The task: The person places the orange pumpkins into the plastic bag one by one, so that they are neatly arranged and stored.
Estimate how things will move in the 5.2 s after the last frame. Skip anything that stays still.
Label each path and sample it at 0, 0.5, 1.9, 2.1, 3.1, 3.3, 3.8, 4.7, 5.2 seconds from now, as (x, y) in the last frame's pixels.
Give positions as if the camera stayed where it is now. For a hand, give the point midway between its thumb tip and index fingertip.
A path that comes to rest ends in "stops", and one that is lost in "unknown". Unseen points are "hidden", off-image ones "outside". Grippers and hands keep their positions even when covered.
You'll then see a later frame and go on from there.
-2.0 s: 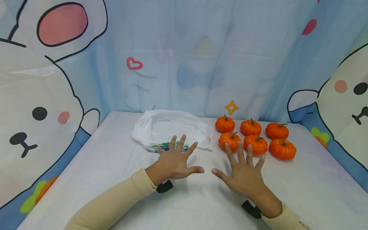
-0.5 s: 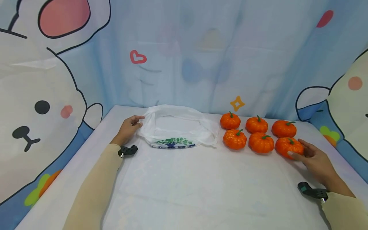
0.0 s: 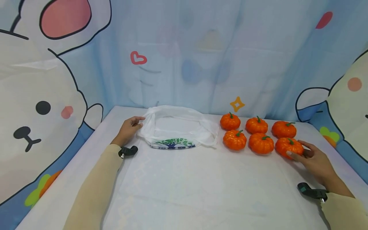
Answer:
orange pumpkin: (289, 148) (294, 143) (175, 120) (168, 120) (166, 118) stops
orange pumpkin: (235, 140) (235, 140) (235, 140) (235, 140) (235, 140) (235, 140) (233, 138) (208, 132) (171, 130)
right hand: (303, 145) (308, 142) (188, 118) (181, 117) (229, 121) (240, 127) (241, 138) (216, 131) (183, 129)

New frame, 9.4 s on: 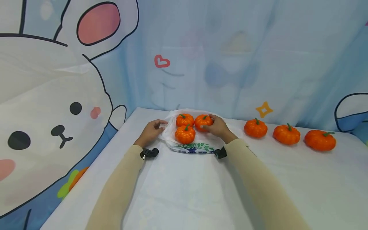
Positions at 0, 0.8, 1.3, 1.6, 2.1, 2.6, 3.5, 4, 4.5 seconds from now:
orange pumpkin: (255, 128) (255, 128) (255, 128) (255, 127) (253, 128) (243, 121) (205, 139) stops

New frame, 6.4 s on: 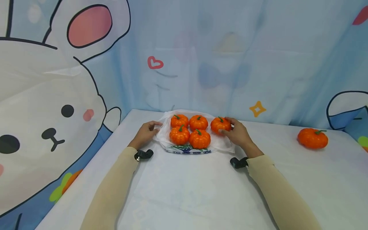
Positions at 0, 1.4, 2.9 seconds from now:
orange pumpkin: (312, 139) (312, 137) (222, 140)
right hand: (232, 123) (329, 134) (235, 137)

